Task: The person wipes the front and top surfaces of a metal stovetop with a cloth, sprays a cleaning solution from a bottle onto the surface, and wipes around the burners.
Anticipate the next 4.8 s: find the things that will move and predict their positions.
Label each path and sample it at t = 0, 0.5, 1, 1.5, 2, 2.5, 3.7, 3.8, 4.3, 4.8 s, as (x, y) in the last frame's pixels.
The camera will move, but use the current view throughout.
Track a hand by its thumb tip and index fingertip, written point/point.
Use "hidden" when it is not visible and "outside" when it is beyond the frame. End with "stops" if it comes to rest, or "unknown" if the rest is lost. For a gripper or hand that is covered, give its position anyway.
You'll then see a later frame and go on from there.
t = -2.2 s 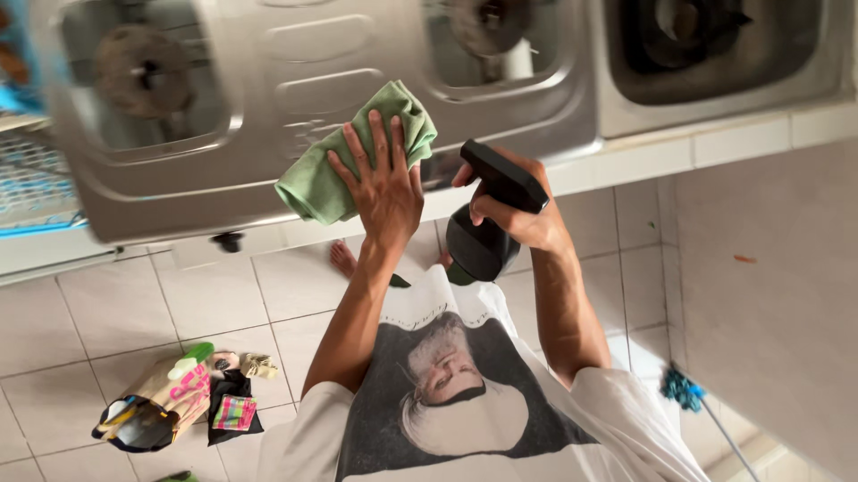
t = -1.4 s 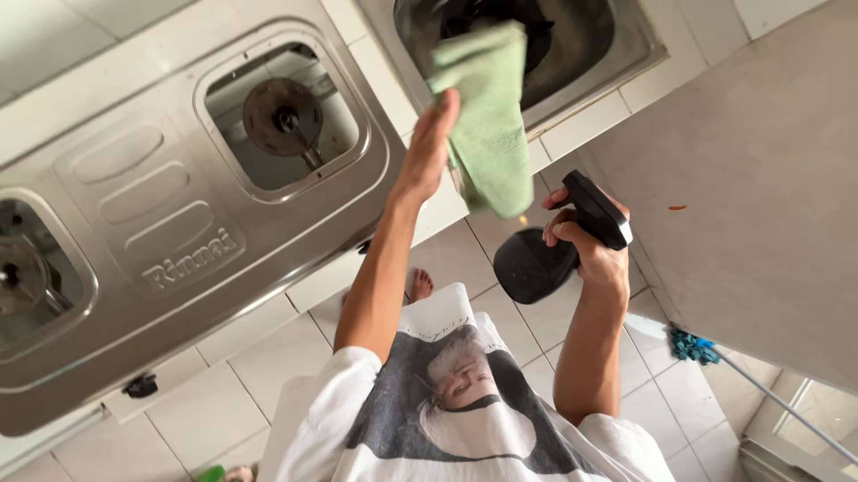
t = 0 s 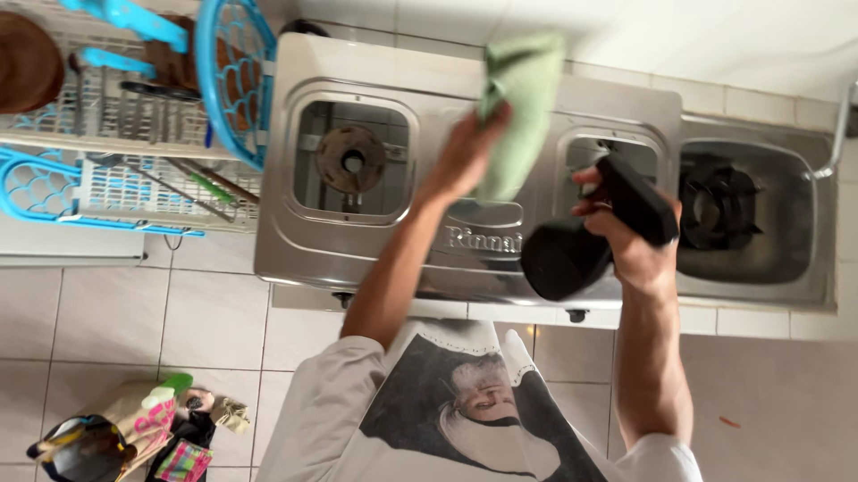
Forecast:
light green cloth: (520, 112) (301, 78) (406, 84) (580, 99) (655, 142) (687, 255) (286, 259) (267, 252) (282, 139) (370, 74)
black spray bottle: (590, 234) (457, 159) (600, 178) (828, 237) outside (820, 337) (366, 300) (341, 288) (343, 160) (478, 139)
left hand: (499, 108)/(515, 107) (336, 64)/(304, 34) (460, 73)/(433, 48) (632, 108)/(614, 77) (707, 165)/(704, 129) (723, 293)/(728, 250) (336, 258)/(295, 224) (315, 251)/(270, 218) (311, 142)/(274, 102) (417, 79)/(398, 28)
right hand: (592, 219)/(590, 170) (456, 141)/(437, 96) (595, 167)/(585, 121) (825, 234)/(838, 188) outside (806, 321)/(801, 298) (357, 275)/(333, 257) (332, 261)/(306, 240) (337, 126)/(317, 102) (484, 118)/(473, 83)

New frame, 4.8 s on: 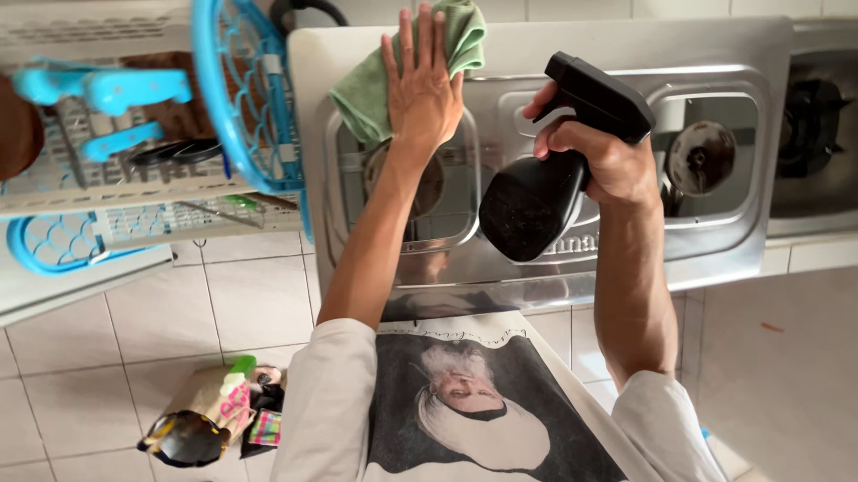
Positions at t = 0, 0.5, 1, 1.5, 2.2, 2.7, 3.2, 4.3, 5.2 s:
light green cloth: (405, 71) (487, 141) (440, 280) (351, 226) (477, 81) (540, 142) (559, 234) (580, 206) (462, 143)
black spray bottle: (554, 165) (632, 208) (619, 225) (635, 242) (696, 256) (716, 284) (726, 312) (811, 323) (625, 185)
left hand: (458, 69)/(434, 14) (529, 155)/(522, 101) (448, 285)/(446, 262) (308, 202)/(312, 198) (516, 93)/(505, 36) (576, 170)/(596, 117) (595, 258)/(610, 209) (584, 207)/(565, 204) (519, 139)/(487, 94)
right hand: (559, 139)/(546, 101) (638, 183)/(633, 136) (632, 206)/(622, 171) (646, 221)/(636, 189) (703, 246)/(700, 210) (724, 268)/(714, 239) (728, 289)/(718, 263) (823, 313)/(822, 279) (623, 153)/(605, 127)

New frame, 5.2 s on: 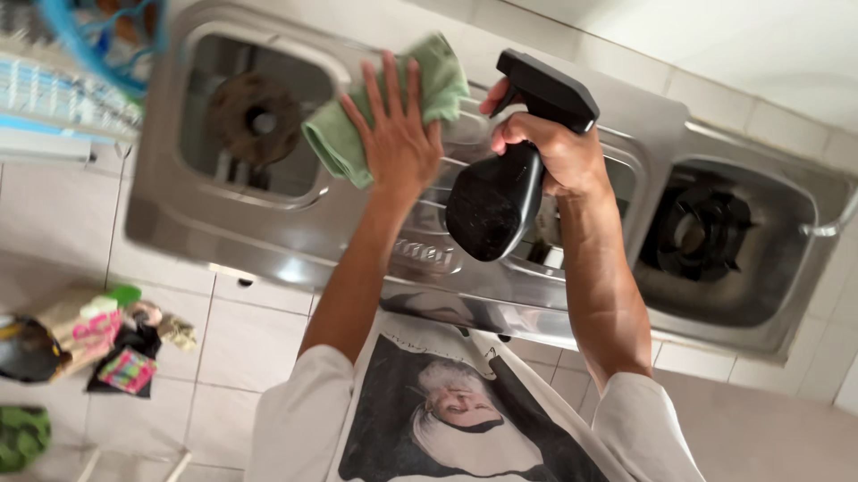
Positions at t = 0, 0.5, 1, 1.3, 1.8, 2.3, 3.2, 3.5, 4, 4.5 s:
light green cloth: (385, 107) (561, 93) (704, 184) (584, 119) outside (333, 17) (579, 86) (614, 111) (600, 224) (178, 142)
black spray bottle: (509, 163) (763, 227) (817, 289) (689, 229) (423, 101) (501, 95) (790, 226) (802, 270) (739, 338) (371, 261)
left hand: (443, 119)/(417, 63) (607, 105)/(606, 52) (702, 192)/(705, 156) (573, 93)/(565, 77) outside (380, 12)/outside (616, 93)/(603, 50) (650, 128)/(649, 84) (583, 195)/(591, 212) (208, 155)/(197, 131)
right hand: (512, 131)/(498, 99) (757, 203)/(754, 194) (825, 269)/(835, 241) (707, 200)/(709, 165) (415, 67)/(404, 27) (494, 59)/(487, 24) (788, 198)/(794, 177) (805, 240)/(817, 220) (764, 317)/(767, 298) (368, 236)/(357, 205)

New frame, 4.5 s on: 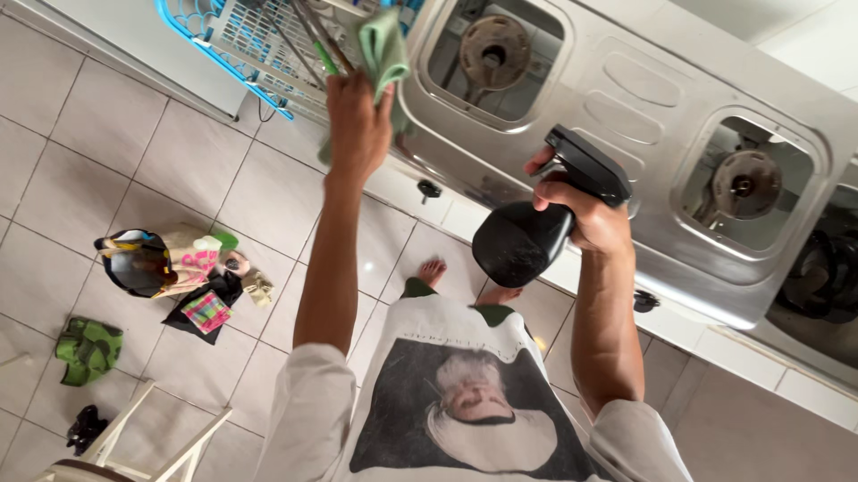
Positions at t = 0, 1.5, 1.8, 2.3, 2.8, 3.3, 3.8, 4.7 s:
light green cloth: (373, 78) (719, 289) (827, 323) (715, 315) (527, 241) (403, 276) (271, 444) (185, 392)
black spray bottle: (542, 217) (856, 455) outside (753, 454) (566, 356) (457, 353) (310, 448) (207, 383)
left hand: (395, 95)/(387, 73) (756, 314)/(759, 277) (841, 340)/(821, 314) (705, 311)/(703, 300) (505, 251)/(515, 227) (388, 297)/(404, 273) (281, 464)/(278, 436) (198, 391)/(196, 385)
right hand: (547, 193)/(546, 161) outside outside (768, 442)/(785, 425) (565, 348)/(561, 324) (453, 348)/(436, 330) (302, 449)/(279, 449) (199, 390)/(181, 384)

